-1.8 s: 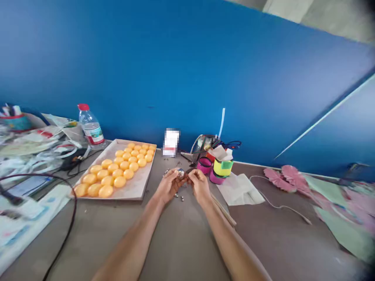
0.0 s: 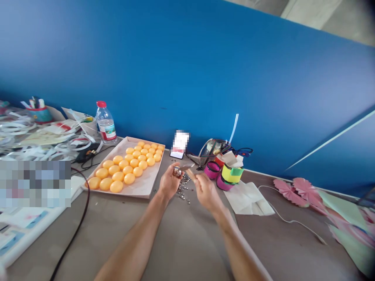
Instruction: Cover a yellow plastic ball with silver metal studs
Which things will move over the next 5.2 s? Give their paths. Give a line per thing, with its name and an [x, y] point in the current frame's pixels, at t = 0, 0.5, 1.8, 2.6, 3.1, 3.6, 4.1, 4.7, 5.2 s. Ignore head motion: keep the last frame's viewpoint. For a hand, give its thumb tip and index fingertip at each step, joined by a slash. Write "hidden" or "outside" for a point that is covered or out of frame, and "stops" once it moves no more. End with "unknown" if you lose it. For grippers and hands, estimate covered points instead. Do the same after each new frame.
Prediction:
wooden-handled hammer: [204, 192] [205, 193] [219, 199] stops
right hand: [198, 179]/[194, 181] [197, 179]/[193, 181] [201, 181]/[199, 176] [185, 192]/[186, 182] [188, 189]/[184, 189] [193, 189]/[188, 186] [190, 187]/[187, 185] [191, 188]/[189, 187] [193, 182]/[189, 181]

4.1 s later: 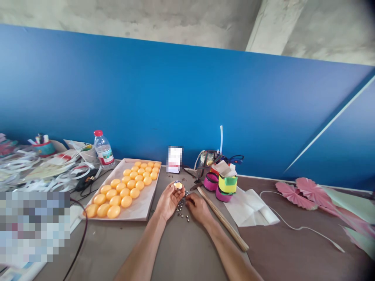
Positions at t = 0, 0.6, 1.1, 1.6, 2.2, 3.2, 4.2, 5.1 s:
left hand: [175, 186]/[176, 183] [175, 188]/[176, 184] [173, 187]/[174, 183] [174, 187]/[174, 184] [179, 188]/[178, 183] [180, 189]/[179, 184] [180, 190]/[178, 184] [182, 192]/[180, 186]
right hand: [189, 202]/[185, 201] [190, 204]/[188, 203] [191, 197]/[188, 197] [187, 188]/[187, 186] [186, 189]/[186, 189] [186, 190]/[184, 191] stops

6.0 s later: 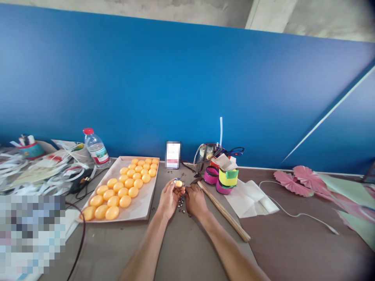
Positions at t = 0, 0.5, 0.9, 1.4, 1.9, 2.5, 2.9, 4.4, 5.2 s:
right hand: [189, 194]/[184, 191] [191, 193]/[187, 192] [188, 190]/[185, 191] [190, 182]/[189, 187] [187, 185]/[187, 185] [186, 187]/[185, 188] [185, 187]/[186, 189] [190, 193]/[186, 192] [188, 190]/[184, 192]

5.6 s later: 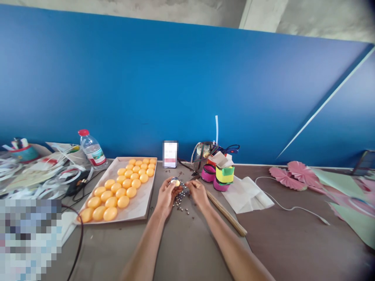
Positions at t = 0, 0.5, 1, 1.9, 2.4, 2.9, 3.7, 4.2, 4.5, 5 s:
right hand: [187, 182]/[185, 187] [187, 183]/[186, 182] [185, 184]/[186, 183] [183, 186]/[184, 187] [183, 186]/[186, 187] [187, 183]/[187, 185] [187, 190]/[184, 192] [186, 183]/[186, 185] [184, 185]/[184, 184] [184, 186]/[184, 187]

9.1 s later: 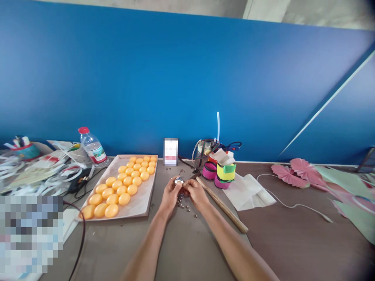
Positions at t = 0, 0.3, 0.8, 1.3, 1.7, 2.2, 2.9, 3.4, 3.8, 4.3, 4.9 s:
yellow ball with silver studs: [179, 182] [173, 178] [172, 178] [169, 177] [169, 178] [170, 179] stops
wooden-handled hammer: [217, 201] [217, 201] [217, 200] [204, 193] [198, 194] [198, 195] [200, 196] [198, 196] [199, 197] stops
left hand: [181, 183]/[180, 178] [174, 178]/[176, 179] [171, 177]/[173, 177] [166, 175]/[171, 178] [166, 175]/[171, 179] [167, 176]/[173, 179] [167, 176]/[171, 172] stops
right hand: [183, 184]/[185, 186] [190, 180]/[190, 181] [203, 184]/[201, 181] [192, 178]/[188, 174] [186, 184]/[180, 180] [186, 184]/[180, 181] [187, 182]/[182, 180] [186, 182]/[181, 180] [187, 182]/[182, 180] [192, 179]/[187, 177] [191, 179]/[187, 177]

